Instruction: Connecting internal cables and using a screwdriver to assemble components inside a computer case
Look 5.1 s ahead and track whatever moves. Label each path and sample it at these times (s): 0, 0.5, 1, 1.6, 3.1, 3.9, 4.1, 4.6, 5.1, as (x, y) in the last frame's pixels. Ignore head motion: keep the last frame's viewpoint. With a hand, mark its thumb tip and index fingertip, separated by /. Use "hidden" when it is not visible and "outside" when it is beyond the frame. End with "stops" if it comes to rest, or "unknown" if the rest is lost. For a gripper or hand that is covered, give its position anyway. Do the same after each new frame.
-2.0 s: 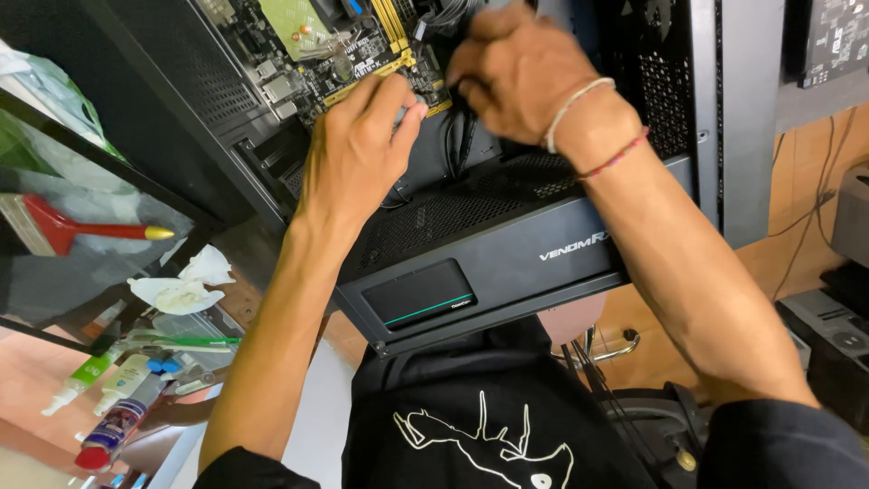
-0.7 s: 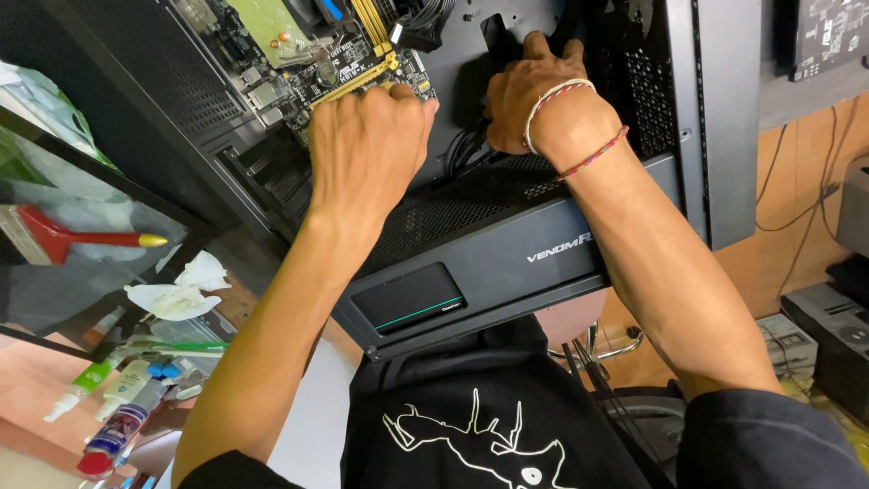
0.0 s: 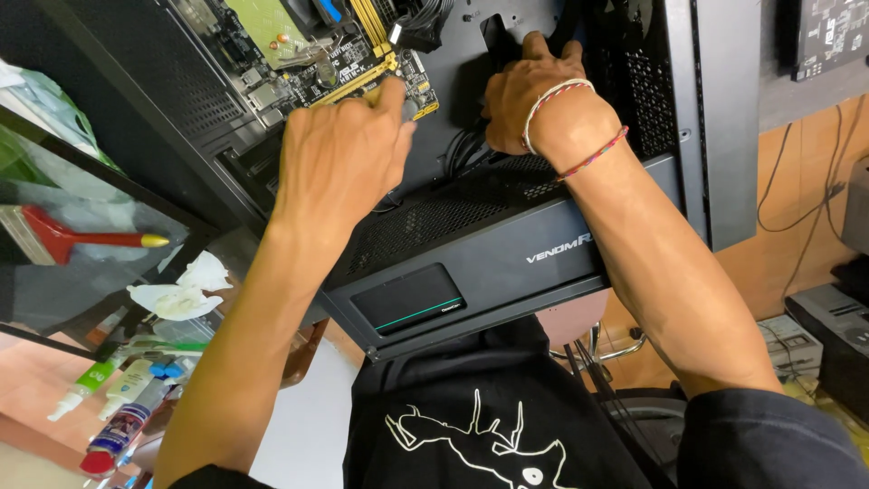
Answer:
grey precision screwdriver: (406, 114) (395, 115) (395, 112) (391, 110) (388, 119) (301, 203) (272, 241) (271, 283) (320, 253)
black cable bundle: (466, 147) (464, 149) (466, 148) (464, 147) (465, 148) (416, 194) stops
left hand: (394, 117)/(377, 117) (405, 119)/(355, 130) (403, 118)/(361, 106) (419, 109)/(361, 114) (397, 120)/(344, 144) (304, 230)/(284, 253) (278, 271)/(266, 290) (248, 320)/(281, 324) (304, 301)/(342, 286)
right hand: (495, 129)/(505, 110) (497, 132)/(504, 110) (499, 134)/(505, 109) (494, 129)/(503, 107) (499, 130)/(502, 109) (388, 96)/(362, 124) (369, 123)/(351, 137) (394, 134)/(345, 161) (375, 190)/(342, 186)

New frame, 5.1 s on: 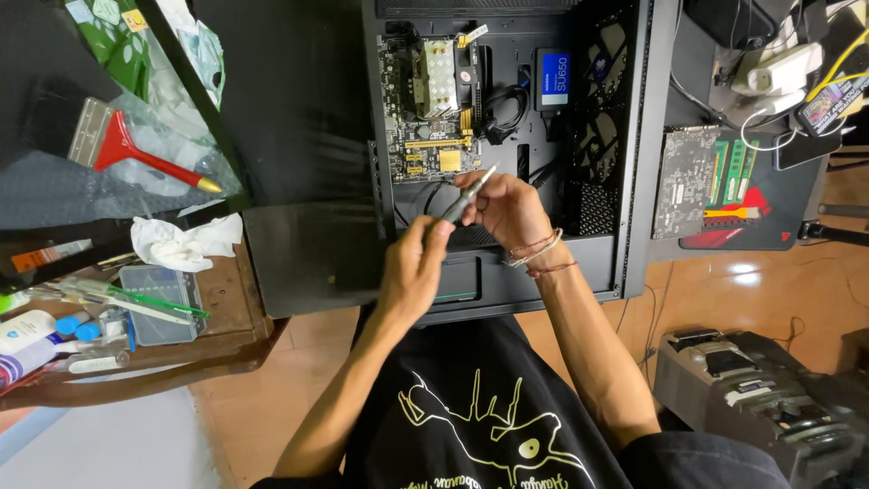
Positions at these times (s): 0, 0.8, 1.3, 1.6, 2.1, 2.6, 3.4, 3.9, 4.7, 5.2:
grey precision screwdriver: (459, 205) (396, 192) (289, 285) (254, 368) (273, 398) (267, 340) (511, 178) (450, 174) (424, 165) hidden
left hand: (442, 228)/(449, 235) (380, 236)/(403, 225) (297, 325)/(317, 299) (272, 396)/(284, 374) (290, 419)/(300, 405) (282, 359)/(295, 341) (469, 252)/(464, 260) (450, 247)/(449, 248) (370, 225)/(374, 209) (370, 224)/(375, 211)
right hand: (488, 188)/(457, 183) (442, 169)/(426, 172) (314, 240)/(300, 225) (230, 286)/(235, 273) (232, 274)/(241, 273) (241, 288)/(251, 286) (518, 182)/(514, 199) (442, 188)/(433, 177) (416, 178)/(409, 174) (399, 177)/(404, 168)

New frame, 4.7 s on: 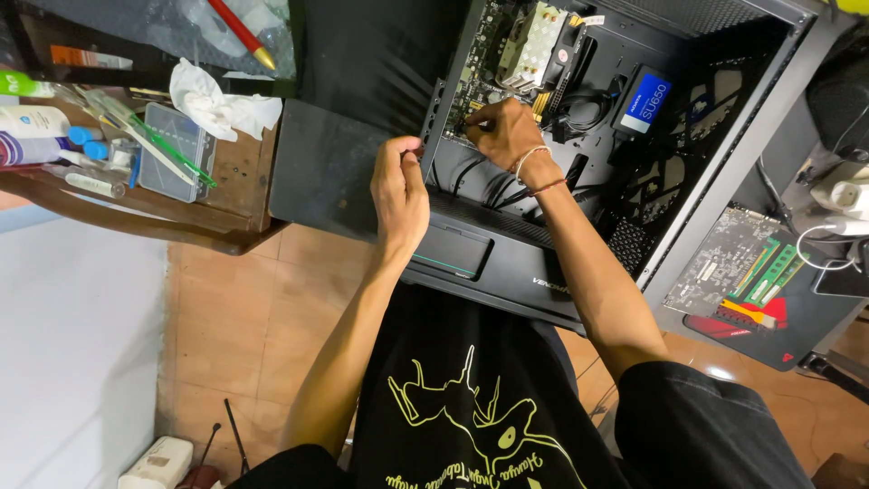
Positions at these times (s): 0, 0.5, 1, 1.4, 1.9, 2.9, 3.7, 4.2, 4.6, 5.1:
left hand: (406, 156)/(416, 142) (406, 155)/(416, 143) (405, 159)/(416, 144) (406, 159)/(418, 146) (406, 160)/(417, 145) (483, 178)/(448, 150) (494, 184)/(481, 187) stops
right hand: (468, 135)/(463, 127) (451, 128)/(460, 123) (462, 125)/(473, 103) (464, 117)/(462, 97) (460, 126)/(472, 104) (474, 145)/(479, 99) (465, 139)/(470, 101) (465, 116)/(468, 117) stops

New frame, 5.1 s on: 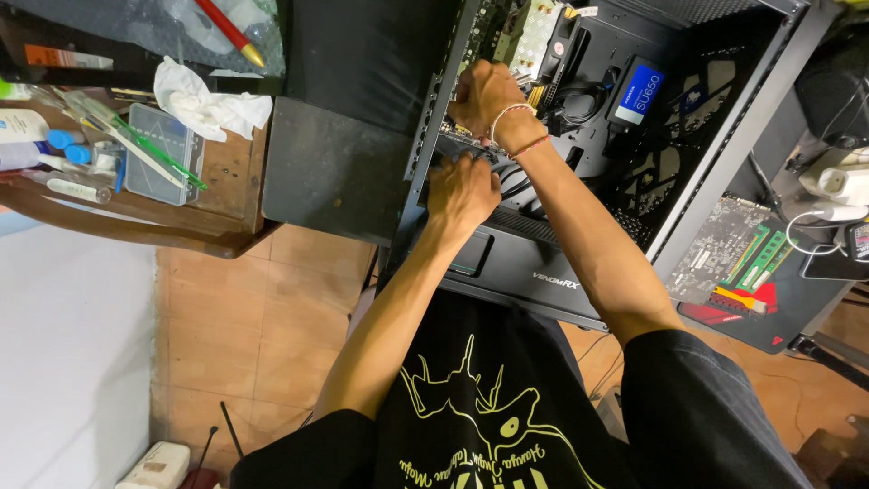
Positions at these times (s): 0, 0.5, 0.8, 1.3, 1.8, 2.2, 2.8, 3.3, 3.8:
right hand: (459, 112)/(463, 112) (459, 129)/(469, 102) (461, 124)/(460, 115) (464, 126)/(465, 116) (455, 120)/(470, 110) (459, 131)/(460, 104) (467, 132)/(452, 112) (463, 130)/(451, 118) (470, 129)/(459, 114)

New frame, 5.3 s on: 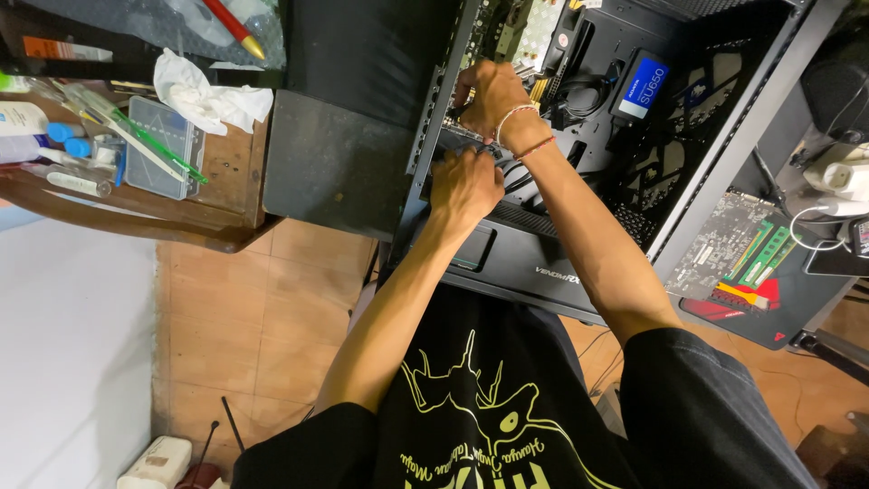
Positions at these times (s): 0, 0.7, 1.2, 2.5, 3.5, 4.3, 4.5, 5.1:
left hand: (494, 173)/(484, 176) (494, 173)/(483, 173) (494, 173)/(483, 172) (497, 173)/(485, 179) (497, 178)/(482, 186) (468, 192)/(467, 170) (464, 192)/(458, 166) (459, 194)/(450, 177)
right hand: (468, 120)/(455, 112) (463, 119)/(457, 115) (462, 118)/(458, 117) (467, 127)/(469, 108) (454, 132)/(467, 119) (455, 159)/(451, 155) (451, 152)/(444, 148) (427, 146)/(427, 147)

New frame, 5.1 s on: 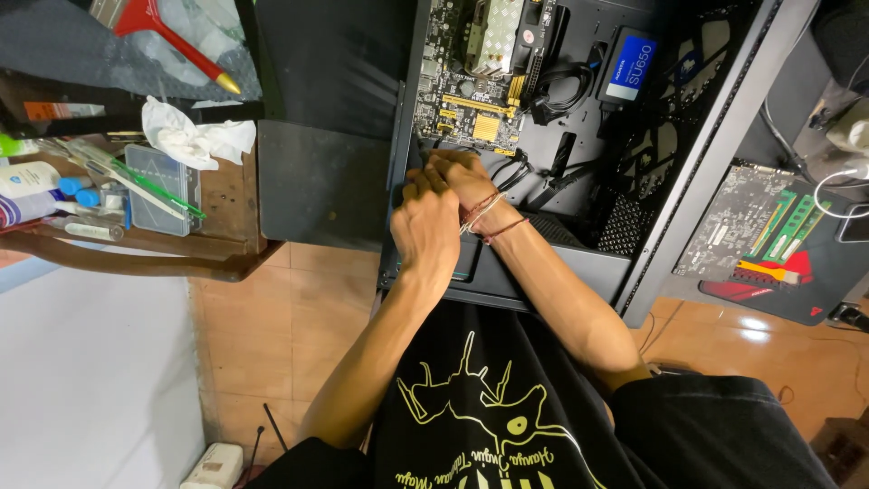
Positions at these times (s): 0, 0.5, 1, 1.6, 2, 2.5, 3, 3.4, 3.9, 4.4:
grey precision screwdriver: hidden hidden hidden hidden hidden (424, 158) (425, 154) (437, 150) (459, 146) (460, 145)
left hand: (444, 206)/(433, 189) (443, 205)/(435, 192) (439, 195)/(429, 184) (439, 187)/(430, 189) (435, 184)/(429, 185) (438, 191)/(433, 190) (440, 192)/(434, 192) (456, 207)/(447, 215) (455, 199)/(451, 212) (456, 198)/(451, 213)
right hand: (405, 163)/(407, 161) (409, 159)/(410, 159) (418, 157)/(417, 160) (419, 150)/(413, 160) (414, 151)/(416, 162) (407, 149)/(415, 163) (420, 150)/(415, 159) (427, 165)/(428, 159) (447, 156)/(444, 138) (448, 154)/(447, 137)

